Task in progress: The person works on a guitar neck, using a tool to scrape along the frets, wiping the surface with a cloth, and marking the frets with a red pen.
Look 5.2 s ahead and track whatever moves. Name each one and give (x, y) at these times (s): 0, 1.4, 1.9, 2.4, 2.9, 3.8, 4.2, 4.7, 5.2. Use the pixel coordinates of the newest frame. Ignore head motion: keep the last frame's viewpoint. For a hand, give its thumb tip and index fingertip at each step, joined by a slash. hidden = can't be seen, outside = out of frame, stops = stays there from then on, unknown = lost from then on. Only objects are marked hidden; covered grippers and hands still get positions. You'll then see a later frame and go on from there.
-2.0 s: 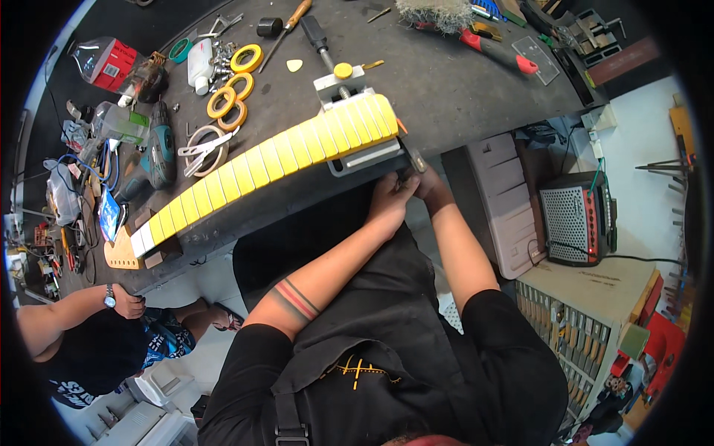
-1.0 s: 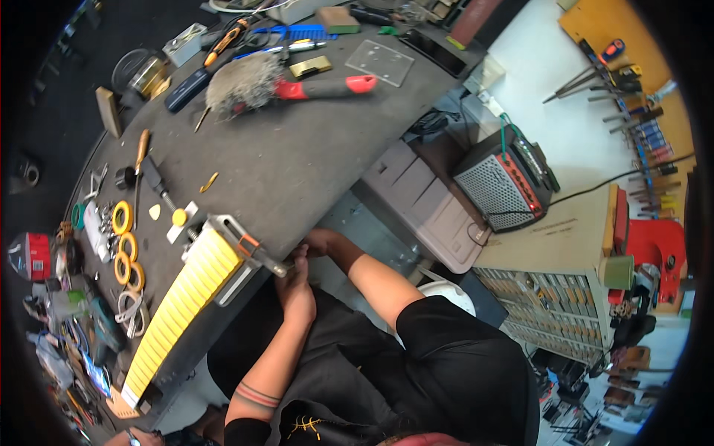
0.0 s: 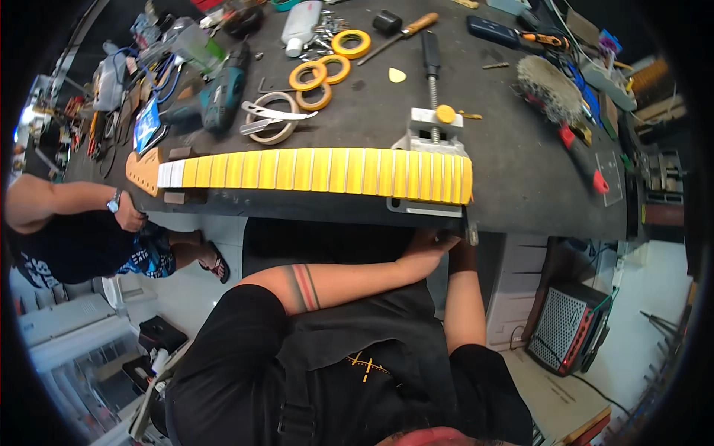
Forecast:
left hand: (456, 238)/(456, 234) (458, 240)/(448, 229) (455, 235)/(448, 224) (458, 237)/(449, 229) (461, 237)/(450, 223) (453, 239)/(441, 235) (427, 256)/(429, 245) (471, 287)/(486, 276) (456, 270)/(463, 257)
right hand: (441, 202)/(431, 197) (426, 203)/(426, 194) (430, 212)/(431, 202) (445, 197)/(446, 187) (440, 198)/(442, 187) (454, 198)/(456, 185) (445, 220)/(448, 205) (433, 200)/(435, 189) (465, 211)/(464, 204)

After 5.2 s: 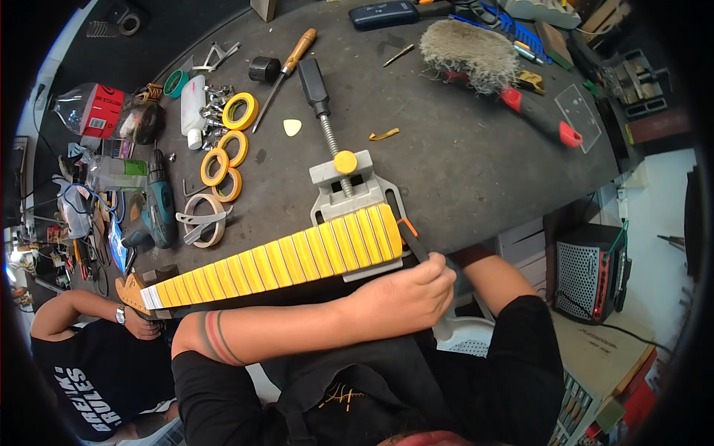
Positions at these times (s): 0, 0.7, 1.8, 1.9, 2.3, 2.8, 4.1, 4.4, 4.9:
red marker pen with white barrel: hidden hidden hidden hidden hidden hidden outside hidden (261, 395)
red marker cap: hidden hidden hidden hidden hidden hidden hidden outside (265, 401)
left hand: (428, 296)/(431, 280) (346, 299)/(330, 228) (215, 235)/(194, 185) (199, 241)/(180, 197) (213, 254)/(183, 204) (232, 303)/(191, 288) (268, 298)/(230, 259) (248, 300)/(202, 240) (304, 374)/(275, 342)
right hand: (436, 204)/(434, 196) (444, 223)/(434, 219) (418, 288)/(408, 282) (438, 300)/(428, 287) (511, 315)/(516, 298) (481, 99)/(470, 101) outside unknown

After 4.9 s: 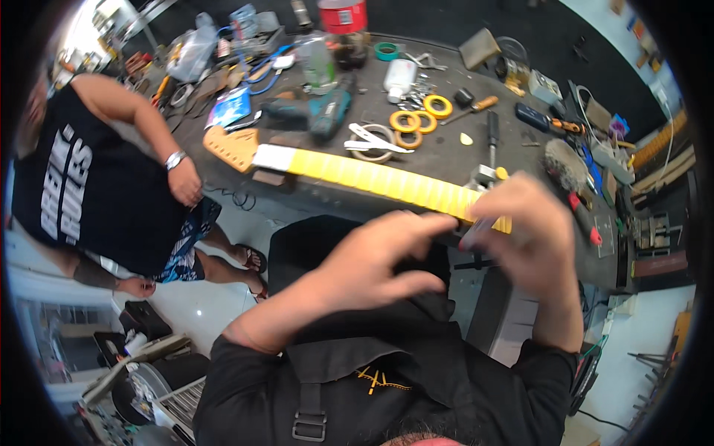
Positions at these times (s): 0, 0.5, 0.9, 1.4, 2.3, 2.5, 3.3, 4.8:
red marker pen with white barrel: (477, 231) (336, 211) (348, 119) (490, 158) (497, 168) (497, 171) (491, 183) (488, 164)
red marker cap: (464, 244) (387, 232) (510, 90) hidden hidden hidden hidden hidden
left hand: (426, 278)/(434, 236) (347, 214)/(353, 210) (350, 115)/(368, 123) (504, 175)/(494, 176) (511, 199)/(502, 188) (511, 200)/(502, 189) (508, 215)/(504, 202) (502, 190)/(493, 186)
right hand: (489, 230)/(482, 210) (380, 246)/(397, 244) (510, 92)/(502, 108) (507, 98)/(491, 108) stops

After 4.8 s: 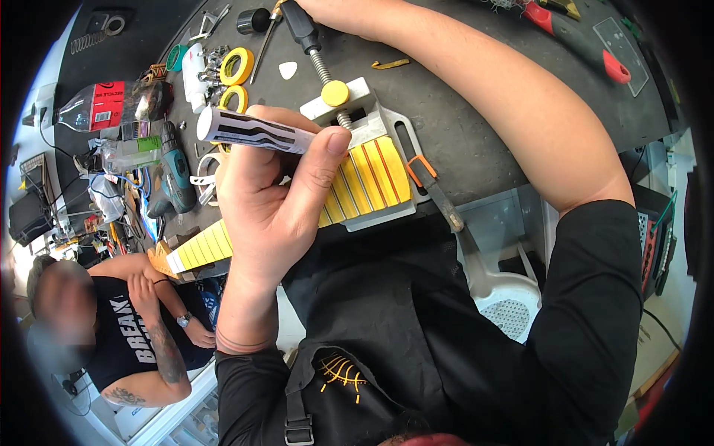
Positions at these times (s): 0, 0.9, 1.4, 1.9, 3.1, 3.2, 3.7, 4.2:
red marker pen with white barrel: (266, 133) (314, 242) (246, 145) (265, 161) (213, 170) (208, 154) (174, 185) (161, 214)
left hand: (336, 136)/(318, 142) (380, 214)/(349, 208) (310, 145)/(298, 148) (332, 154)/(310, 157) (224, 186)/(229, 161) (212, 157)/(224, 131) (167, 183)/(175, 167) (162, 218)/(159, 197)

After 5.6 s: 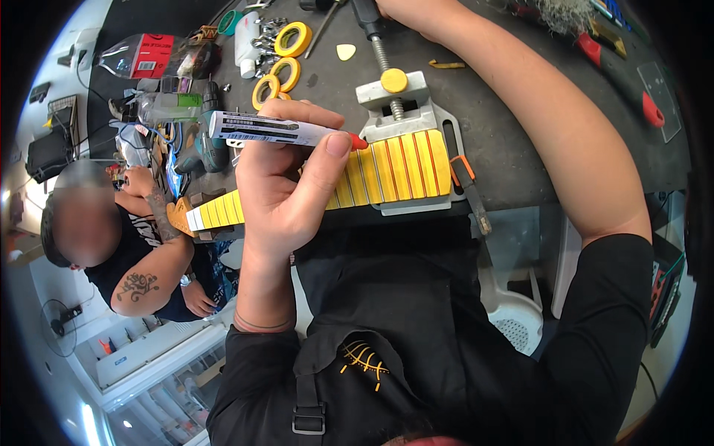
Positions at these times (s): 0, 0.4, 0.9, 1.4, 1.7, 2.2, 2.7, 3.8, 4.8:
red marker pen with white barrel: (286, 132) (294, 131) (299, 157) (277, 160) (279, 141) (308, 247) (302, 195) (302, 220) (274, 158)
left hand: (336, 135)/(334, 122) (353, 135)/(340, 123) (358, 152)/(350, 140) (337, 163)/(325, 152) (338, 143)/(325, 133) (358, 214)/(350, 207) (356, 188)/(347, 173) (359, 197)/(346, 187) (328, 156)/(319, 150)

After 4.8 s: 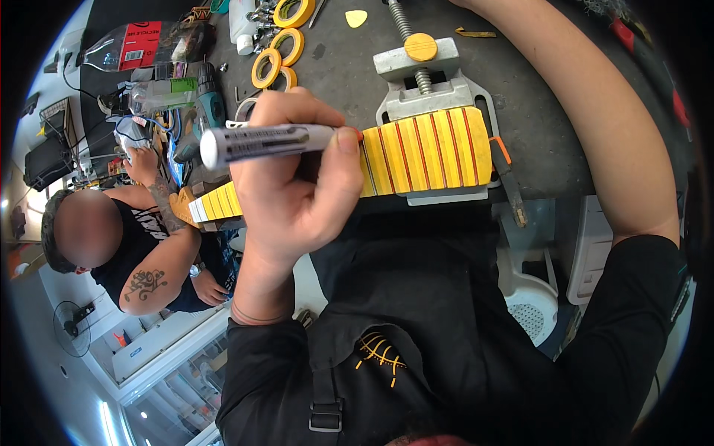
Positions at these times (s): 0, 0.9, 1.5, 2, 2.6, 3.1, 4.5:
red marker pen with white barrel: (279, 142) (262, 144) (239, 166) (252, 160) (266, 296) (225, 209) (290, 193)
left hand: (344, 136)/(333, 130) (323, 136)/(312, 131) (297, 160)/(284, 150) (310, 146)/(297, 139) (297, 285)/(282, 273) (260, 224)/(258, 191) (358, 171)/(343, 157)

